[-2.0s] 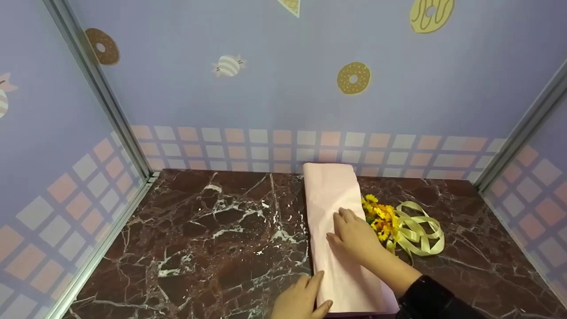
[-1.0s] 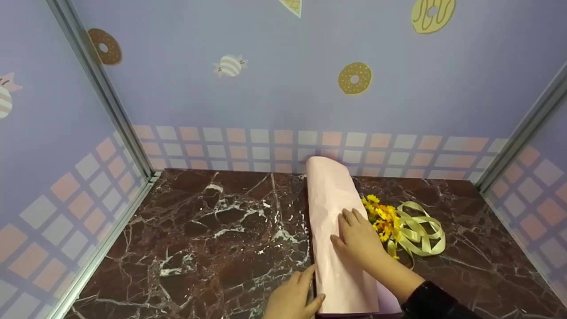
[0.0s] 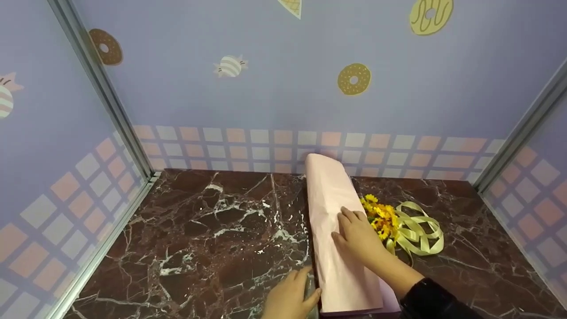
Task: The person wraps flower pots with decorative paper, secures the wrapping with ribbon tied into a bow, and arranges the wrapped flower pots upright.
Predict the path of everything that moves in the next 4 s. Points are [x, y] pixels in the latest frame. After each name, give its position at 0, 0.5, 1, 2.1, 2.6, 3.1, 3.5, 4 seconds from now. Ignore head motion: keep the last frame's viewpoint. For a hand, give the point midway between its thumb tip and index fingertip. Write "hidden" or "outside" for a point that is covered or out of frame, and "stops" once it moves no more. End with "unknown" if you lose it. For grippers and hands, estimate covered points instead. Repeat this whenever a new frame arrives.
pink and purple wrapping paper: [340, 232] [341, 233] [341, 232] [342, 228] [343, 225] [340, 225] [337, 221] [333, 227]
pot of yellow flowers: [382, 219] [382, 219] [380, 216] [382, 218] [381, 217] [379, 213] [360, 195] [345, 192]
yellow satin ribbon: [418, 230] [418, 230] [418, 230] [418, 230] [418, 230] [418, 226] [407, 211] [402, 206]
left hand: [314, 278] [320, 304] [352, 312] [296, 199] [303, 198] [298, 208] [296, 227] [297, 242]
right hand: [333, 219] [333, 221] [335, 225] [329, 232] [330, 231] [332, 228] [336, 225] [334, 223]

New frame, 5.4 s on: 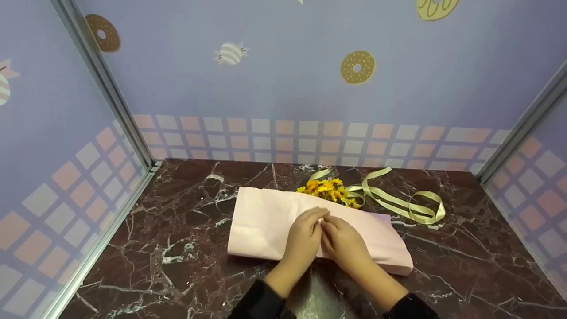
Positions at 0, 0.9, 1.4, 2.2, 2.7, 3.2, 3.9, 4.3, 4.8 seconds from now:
left hand: [319, 213] [314, 209] [313, 210] [309, 209] [307, 211] [304, 214] [300, 214] [298, 213] [272, 211]
right hand: [319, 222] [322, 211] [325, 214] [326, 216] [327, 217] [326, 216] [325, 216] [329, 217] [330, 217]

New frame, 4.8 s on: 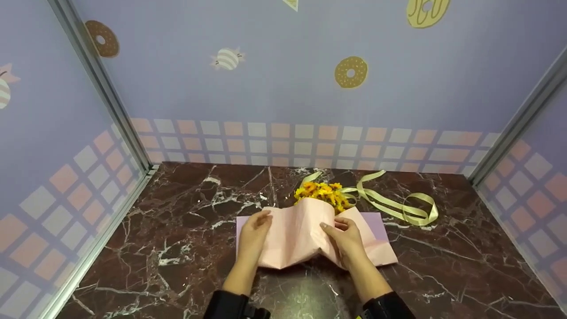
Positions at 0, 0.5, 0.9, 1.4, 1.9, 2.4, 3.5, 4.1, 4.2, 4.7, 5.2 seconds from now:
pink and purple wrapping paper: [314, 234] [313, 235] [313, 235] [312, 235] [312, 235] [313, 235] [319, 235] [320, 233] [320, 234] [323, 236] [328, 235]
left hand: [267, 212] [240, 234] [243, 244] [237, 247] [240, 251] [246, 243] [273, 233] [279, 225] [278, 223] [289, 225] [303, 229]
right hand: [325, 219] [327, 216] [318, 217] [302, 225] [303, 225] [305, 228] [305, 227] [315, 220] [318, 219] [314, 221] [319, 218]

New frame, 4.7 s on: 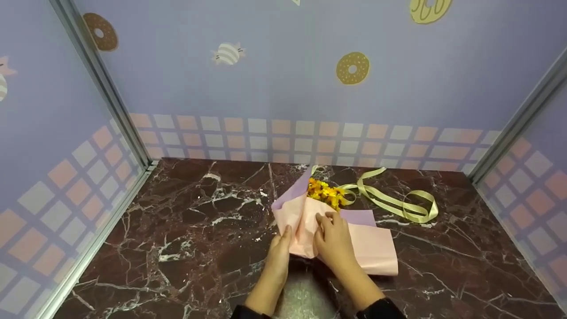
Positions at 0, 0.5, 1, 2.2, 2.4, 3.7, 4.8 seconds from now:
pink and purple wrapping paper: [323, 232] [329, 232] [334, 229] [335, 230] [335, 230] [338, 231] [340, 231]
pot of yellow flowers: [324, 194] [322, 193] [308, 187] stops
left hand: [289, 221] [304, 225] [316, 223] [314, 216] [317, 218] [322, 217] [310, 212]
right hand: [314, 217] [320, 215] [332, 204] [339, 219] [343, 218] [319, 255] [329, 255]

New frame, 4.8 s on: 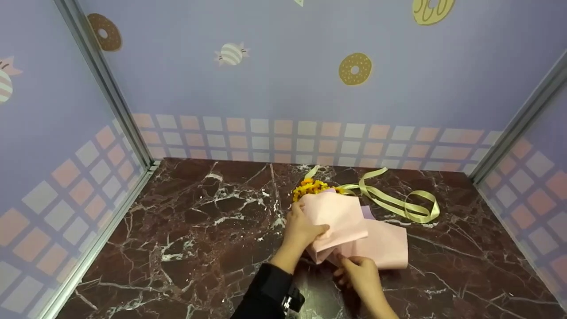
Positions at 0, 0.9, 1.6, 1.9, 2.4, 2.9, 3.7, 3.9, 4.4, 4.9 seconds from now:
right hand: [332, 255] [341, 232] [332, 229] [321, 210] [330, 213] [335, 217] [335, 223] [334, 226] [358, 224] [383, 250]

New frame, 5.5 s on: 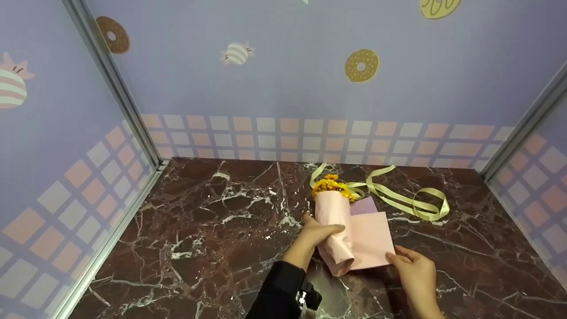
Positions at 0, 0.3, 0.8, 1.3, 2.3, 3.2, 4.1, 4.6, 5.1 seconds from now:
pink and purple wrapping paper: [345, 233] [345, 232] [340, 231] [334, 230] [336, 230] [333, 229] [333, 230] [335, 234] [336, 235]
right hand: [387, 246] [376, 245] [365, 242] [346, 239] [332, 245] [338, 222] [329, 228] stops

